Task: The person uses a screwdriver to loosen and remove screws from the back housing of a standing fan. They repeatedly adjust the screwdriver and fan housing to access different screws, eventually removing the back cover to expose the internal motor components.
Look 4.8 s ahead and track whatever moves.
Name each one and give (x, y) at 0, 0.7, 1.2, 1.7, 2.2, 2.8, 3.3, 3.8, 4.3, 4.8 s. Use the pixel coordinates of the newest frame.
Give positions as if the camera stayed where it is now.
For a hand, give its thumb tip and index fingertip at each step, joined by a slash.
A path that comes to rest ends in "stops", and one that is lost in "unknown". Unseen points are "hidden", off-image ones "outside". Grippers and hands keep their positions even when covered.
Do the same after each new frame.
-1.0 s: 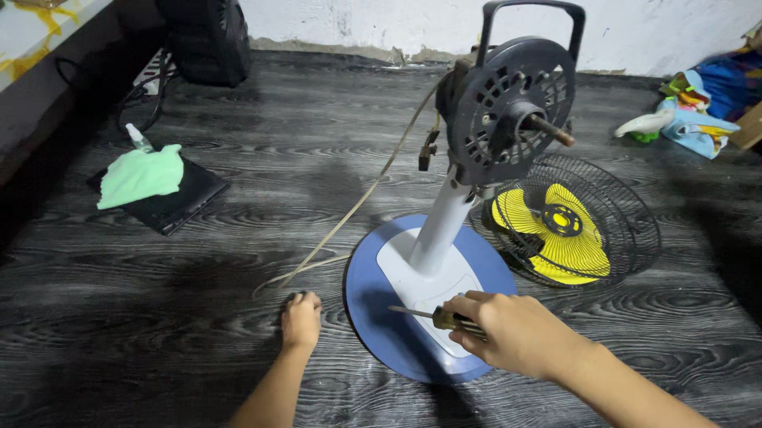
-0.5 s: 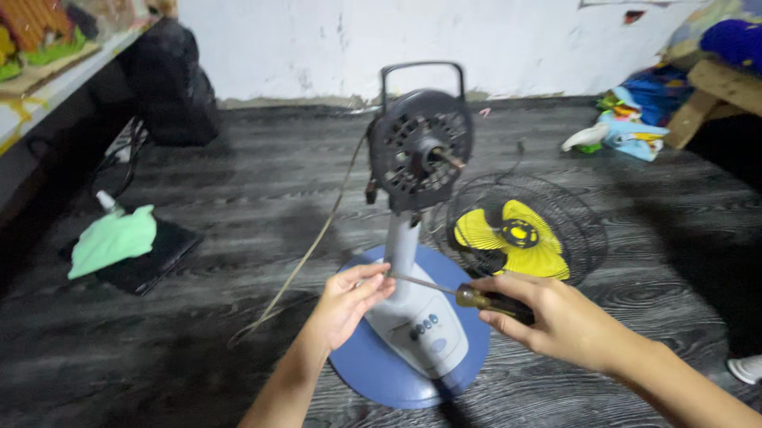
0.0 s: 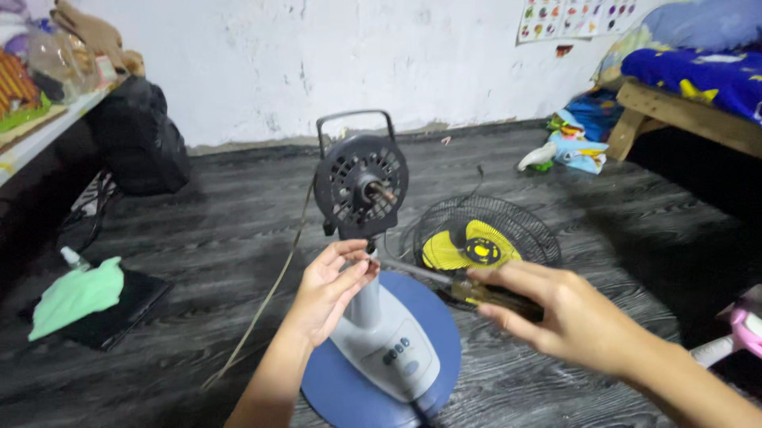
screwdriver with dark amber handle: (460, 289) (471, 281) (478, 281) (465, 292) (443, 269) (425, 251) (426, 246) (424, 245) (420, 241) (417, 239)
small metal screw: hidden (379, 248) (384, 246) (382, 243) (370, 215) (369, 211) (371, 209) hidden hidden hidden
left hand: (363, 264)/(364, 244) (372, 249)/(374, 228) (378, 248)/(379, 229) (374, 245)/(375, 235) (367, 226)/(375, 219) (365, 219)/(369, 214) (364, 219)/(366, 218) (365, 216)/(367, 217) (364, 220)/(365, 232) (362, 217)/(346, 207)
right hand: (487, 316)/(473, 276) (501, 312)/(482, 268) (503, 311)/(489, 269) (484, 296)/(473, 288) (462, 286)/(456, 265) (434, 263)/(434, 249) (434, 261)/(438, 250) (434, 259)/(439, 248) (428, 250)/(433, 244) (428, 242)/(434, 240)

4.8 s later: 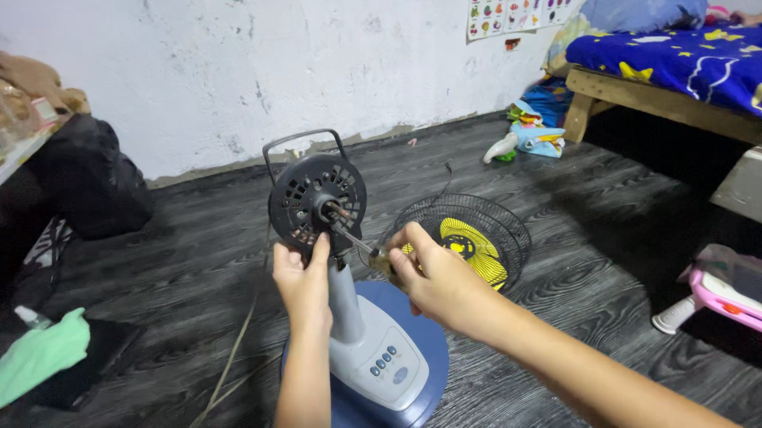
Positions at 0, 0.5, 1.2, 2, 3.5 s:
right hand: (388, 258)/(395, 255) (377, 262)/(382, 238) (373, 260)/(378, 239) (372, 277)/(377, 252) (367, 278)/(367, 249)

